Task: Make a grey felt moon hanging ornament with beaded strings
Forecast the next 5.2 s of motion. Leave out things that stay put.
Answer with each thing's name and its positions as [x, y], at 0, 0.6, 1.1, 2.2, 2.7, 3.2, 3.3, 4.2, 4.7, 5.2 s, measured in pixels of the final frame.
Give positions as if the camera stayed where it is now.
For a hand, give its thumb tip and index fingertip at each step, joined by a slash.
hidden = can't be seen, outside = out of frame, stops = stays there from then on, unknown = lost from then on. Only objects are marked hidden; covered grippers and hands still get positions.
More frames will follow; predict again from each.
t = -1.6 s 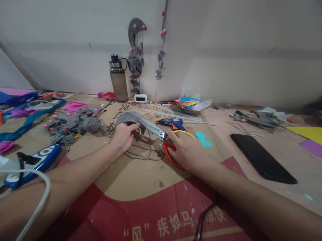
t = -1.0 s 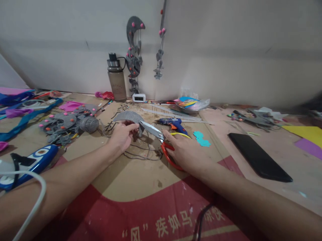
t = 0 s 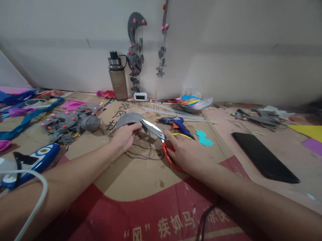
left hand: [144, 124]/[138, 122] [143, 124]/[139, 123] [144, 125]/[140, 124] [142, 122]/[136, 120] [141, 122]/[136, 118] [142, 123]/[138, 118] [142, 123]/[137, 119] [139, 121]/[133, 116] stops

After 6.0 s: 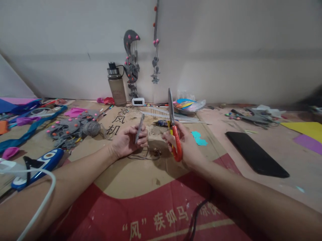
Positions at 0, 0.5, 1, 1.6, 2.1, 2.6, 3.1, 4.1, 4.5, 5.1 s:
scissors with red and yellow handles: [173, 122] [179, 120] [170, 127] [161, 134] [162, 134] [162, 134] [160, 135] [161, 136] [161, 136] [163, 134]
grey crescent moon: [139, 129] [151, 130] [143, 119] [140, 120] [140, 121] [140, 120] [146, 121] [149, 123] [150, 124] [149, 120]
left hand: [140, 133]/[141, 130] [145, 126]/[158, 138] [141, 126]/[141, 125] [138, 127]/[139, 124] [136, 126]/[139, 124] [136, 126]/[140, 124] [140, 127]/[140, 124] stops
right hand: [165, 131]/[168, 122] [167, 129]/[174, 119] unknown

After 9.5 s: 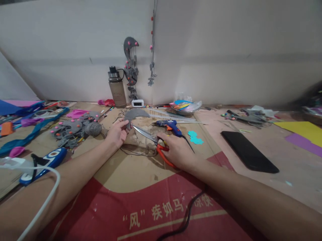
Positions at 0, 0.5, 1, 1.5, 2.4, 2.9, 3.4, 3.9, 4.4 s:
scissors with red and yellow handles: [155, 139] [152, 141] [150, 143] [152, 137] [149, 165] stops
grey crescent moon: [134, 113] [130, 111] [126, 108] [126, 110] [128, 110] [146, 118] [148, 123] [148, 123] [148, 126]
left hand: [129, 122]/[126, 120] [124, 119]/[120, 117] [124, 119]/[120, 118] [126, 122]/[120, 120] [128, 123]/[124, 119] [139, 130]/[136, 124] [140, 131]/[139, 127] [140, 131]/[139, 129] [142, 132]/[140, 131]
right hand: [160, 147]/[156, 137] [157, 150]/[153, 138] [155, 151]/[152, 139] [155, 148]/[154, 135] [160, 165]/[153, 161] [170, 121]/[163, 128] [163, 129]/[163, 136] [164, 127]/[161, 135] [162, 129]/[164, 136]

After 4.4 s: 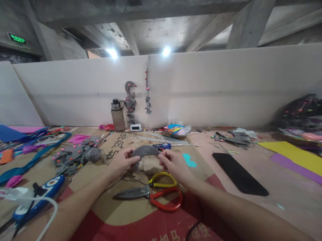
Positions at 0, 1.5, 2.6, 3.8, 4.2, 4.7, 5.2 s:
scissors with red and yellow handles: [147, 191] [147, 191] [147, 191] [148, 193] [147, 191] [160, 153] [158, 157]
grey crescent moon: [146, 151] [149, 162] [133, 145] [134, 147] [129, 145] [127, 150] [135, 161]
left hand: [141, 156]/[140, 155] [136, 164]/[139, 164] [130, 145]/[129, 145] [133, 150]/[132, 142] [130, 148]/[129, 143] [132, 143]/[131, 140] [142, 151]/[141, 148]
right hand: [159, 154]/[160, 160] [159, 157]/[155, 157] [157, 163]/[153, 164] [153, 185]/[152, 183] [160, 198]/[145, 182] [157, 162]/[155, 153] [154, 162]/[152, 156]

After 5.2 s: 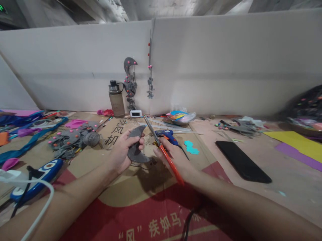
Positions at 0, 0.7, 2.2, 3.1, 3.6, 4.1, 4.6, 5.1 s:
grey crescent moon: [134, 147] [137, 150] [136, 159] [137, 161] [132, 152] [131, 153] [132, 158] [132, 158]
left hand: [141, 137]/[141, 133] [145, 139]/[145, 135] [143, 138]/[142, 139] [142, 138]/[141, 140] [139, 136]/[136, 133] [137, 135]/[135, 134] [136, 135]/[135, 136] [136, 136]/[135, 139]
right hand: [155, 148]/[152, 142] [154, 149]/[152, 147] [159, 152]/[157, 139] [156, 153]/[155, 141] [157, 147]/[157, 140] [156, 150]/[156, 139] [158, 155]/[154, 140] [159, 154]/[154, 140]

